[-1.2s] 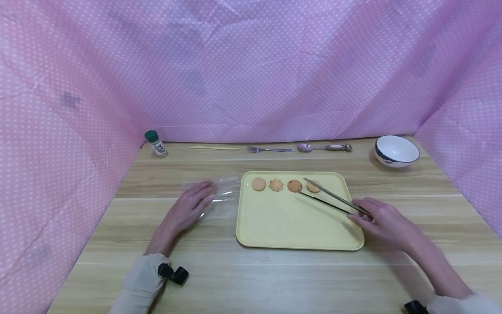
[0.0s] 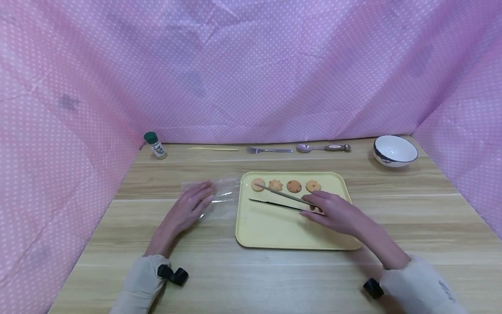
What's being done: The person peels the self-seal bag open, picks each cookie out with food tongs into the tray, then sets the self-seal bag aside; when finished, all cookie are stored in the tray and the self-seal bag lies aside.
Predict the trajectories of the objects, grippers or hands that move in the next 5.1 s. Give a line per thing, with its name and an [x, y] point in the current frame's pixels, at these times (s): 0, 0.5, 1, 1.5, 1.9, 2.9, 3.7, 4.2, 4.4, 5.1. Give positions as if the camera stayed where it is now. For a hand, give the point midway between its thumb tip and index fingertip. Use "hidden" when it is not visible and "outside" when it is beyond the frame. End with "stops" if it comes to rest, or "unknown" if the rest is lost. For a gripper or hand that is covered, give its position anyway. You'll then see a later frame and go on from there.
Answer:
metal food tongs: [288, 201] [272, 201] [261, 204] [251, 202] [245, 201] [237, 200] stops
right hand: [302, 210] [284, 209] [273, 211] [262, 209] [255, 208] [247, 206] stops

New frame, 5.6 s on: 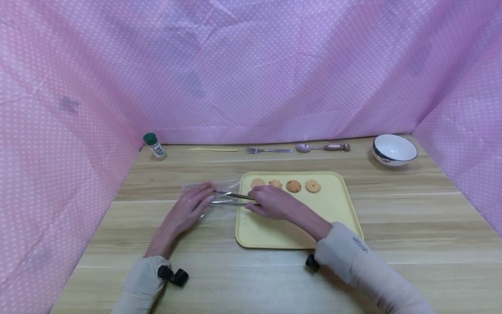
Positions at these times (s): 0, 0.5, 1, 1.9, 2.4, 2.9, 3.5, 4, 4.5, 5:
metal food tongs: [237, 200] [247, 201] [257, 203] [274, 204] [285, 205] [289, 210] [291, 211] [290, 209] [277, 206] [264, 205]
plain round cookie: hidden [217, 196] [223, 196] [240, 195] [251, 196] [256, 200] stops
right hand: [249, 209] [260, 210] [268, 212] [285, 213] [298, 217] [301, 220] [303, 222] [303, 219] [292, 215] [277, 211]

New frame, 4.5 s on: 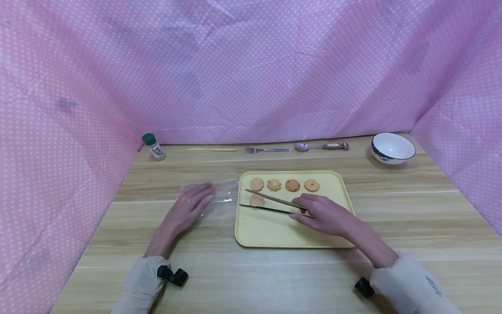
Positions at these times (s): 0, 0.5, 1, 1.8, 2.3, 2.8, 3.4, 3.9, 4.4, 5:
metal food tongs: [276, 205] [263, 204] [253, 205] [236, 210] [228, 211] [225, 212] [223, 211] [221, 210] [222, 209] [226, 208]
right hand: [291, 214] [276, 210] [266, 211] [246, 214] [240, 215] [235, 213] [233, 212] [231, 210] [232, 210] [238, 209]

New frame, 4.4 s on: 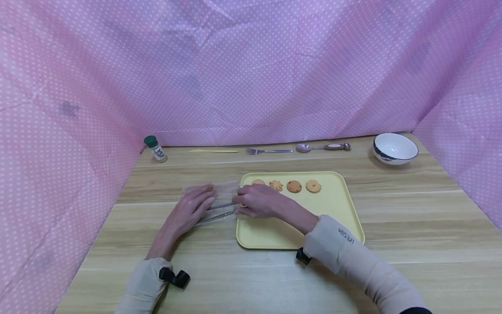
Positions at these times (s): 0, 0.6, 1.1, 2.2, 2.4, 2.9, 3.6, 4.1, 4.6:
metal food tongs: [223, 210] [227, 209] [236, 208] [257, 205] [262, 204] [271, 202] [288, 202] [299, 203] [308, 205]
round cookie with dark specks: hidden hidden hidden [219, 207] [224, 207] [235, 202] [251, 198] [261, 198] [271, 198]
right hand: [233, 211] [239, 210] [251, 211] [271, 208] [275, 208] [287, 207] [304, 207] [316, 209] [327, 213]

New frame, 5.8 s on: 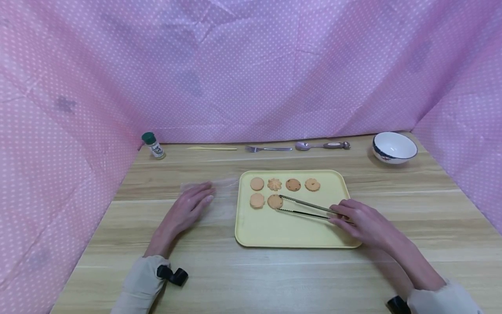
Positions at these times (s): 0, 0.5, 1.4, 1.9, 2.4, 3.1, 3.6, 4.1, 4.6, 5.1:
metal food tongs: [312, 210] [313, 209] [334, 202] [349, 200] [364, 196] [378, 198] [385, 200] [387, 201] [386, 202] hidden
right hand: [330, 218] [332, 219] [348, 214] [361, 212] [376, 211] [389, 215] [394, 218] [399, 216] [398, 217] unknown

